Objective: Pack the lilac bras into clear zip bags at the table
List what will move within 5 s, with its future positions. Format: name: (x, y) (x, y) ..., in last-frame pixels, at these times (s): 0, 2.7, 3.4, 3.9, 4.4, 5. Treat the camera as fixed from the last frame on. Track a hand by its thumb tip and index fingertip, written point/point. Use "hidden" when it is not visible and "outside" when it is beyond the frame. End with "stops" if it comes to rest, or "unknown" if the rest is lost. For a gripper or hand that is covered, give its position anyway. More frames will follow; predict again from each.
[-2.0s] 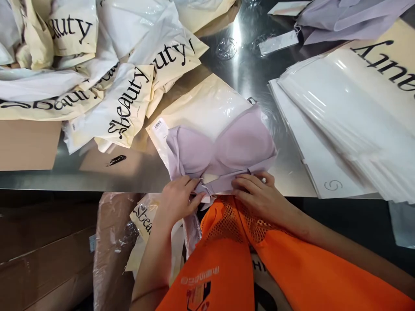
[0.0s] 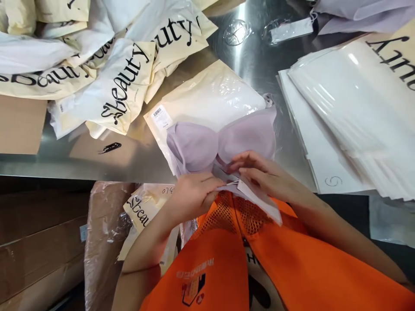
lilac bra: (220, 149) (210, 140) (215, 140) (244, 131) (234, 131) (231, 136)
left hand: (218, 185)/(224, 188) (106, 140)/(100, 149) (271, 193)/(274, 166) (281, 184)/(278, 164) (283, 86)/(299, 97) (294, 173)/(297, 189)
right hand: (242, 167)/(233, 164) (325, 185)/(299, 177) (269, 28)/(268, 38) unknown

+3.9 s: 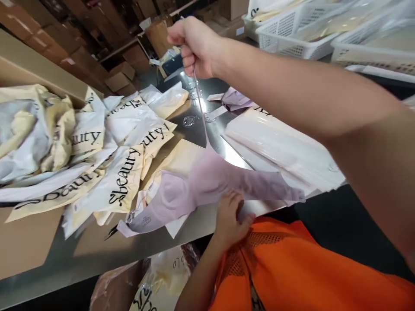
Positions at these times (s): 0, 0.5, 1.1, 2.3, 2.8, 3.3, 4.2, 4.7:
lilac bra: (196, 186) (185, 191) (193, 190) (198, 183) (202, 182) (196, 187) (193, 188) (193, 189)
left hand: (248, 210)/(242, 193) (212, 152)/(221, 155) (237, 200)/(251, 210) (244, 180)/(248, 184) (285, 211)/(283, 189) (229, 188)/(223, 189) (231, 208)/(225, 197) (228, 208)/(232, 212)
right hand: (173, 37)/(178, 45) (281, 302)/(296, 266) unknown

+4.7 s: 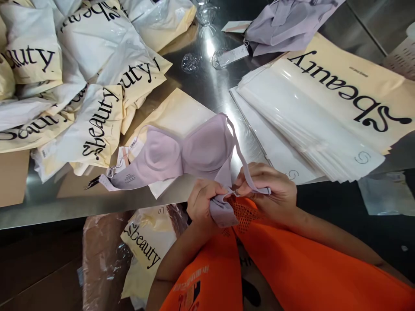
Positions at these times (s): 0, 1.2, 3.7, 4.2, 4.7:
lilac bra: (184, 155) (180, 155) (199, 147) (173, 159) (186, 146)
left hand: (224, 187)/(229, 192) (224, 195)/(231, 184) (115, 190)/(110, 192) (131, 150)/(130, 145) (189, 158)/(184, 146)
right hand: (240, 190)/(240, 195) (235, 160)/(248, 136) unknown

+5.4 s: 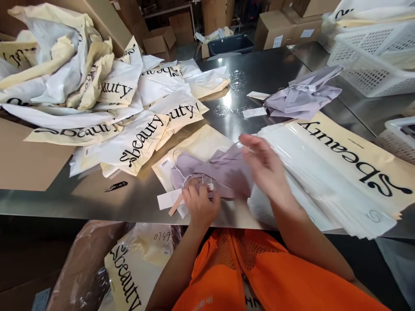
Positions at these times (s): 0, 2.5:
lilac bra: (214, 171) (203, 185)
left hand: (214, 189)/(212, 184) (184, 183)/(179, 180)
right hand: (245, 147)/(245, 140) (270, 183)/(267, 174)

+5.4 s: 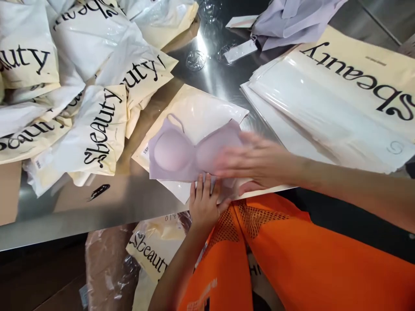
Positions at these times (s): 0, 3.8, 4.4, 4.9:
lilac bra: (196, 155) (202, 154) (204, 154) (206, 152)
left hand: (228, 196)/(219, 178) (231, 195)/(221, 181) (221, 199)/(211, 182) (148, 167)/(149, 169)
right hand: (249, 147)/(240, 132) (277, 52)/(262, 59) (288, 128)/(291, 93) (182, 184)/(172, 159)

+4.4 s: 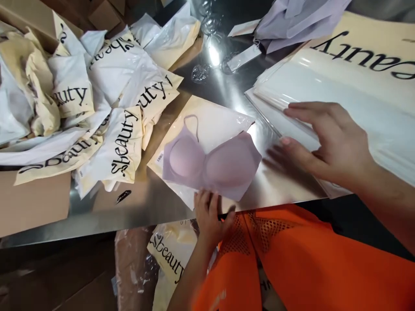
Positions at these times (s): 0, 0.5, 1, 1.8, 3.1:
lilac bra: (209, 164) (211, 162) (194, 163) (271, 76) hidden
clear and cream zip bag with barcode label: (207, 130) (207, 130) (207, 130) (207, 130) (197, 146)
left hand: (227, 208)/(215, 192) (159, 176)/(161, 178) (196, 147)/(199, 164) (197, 162)/(204, 161) (211, 178)/(211, 181)
right hand: (286, 141)/(283, 108) (188, 192)/(179, 169) unknown

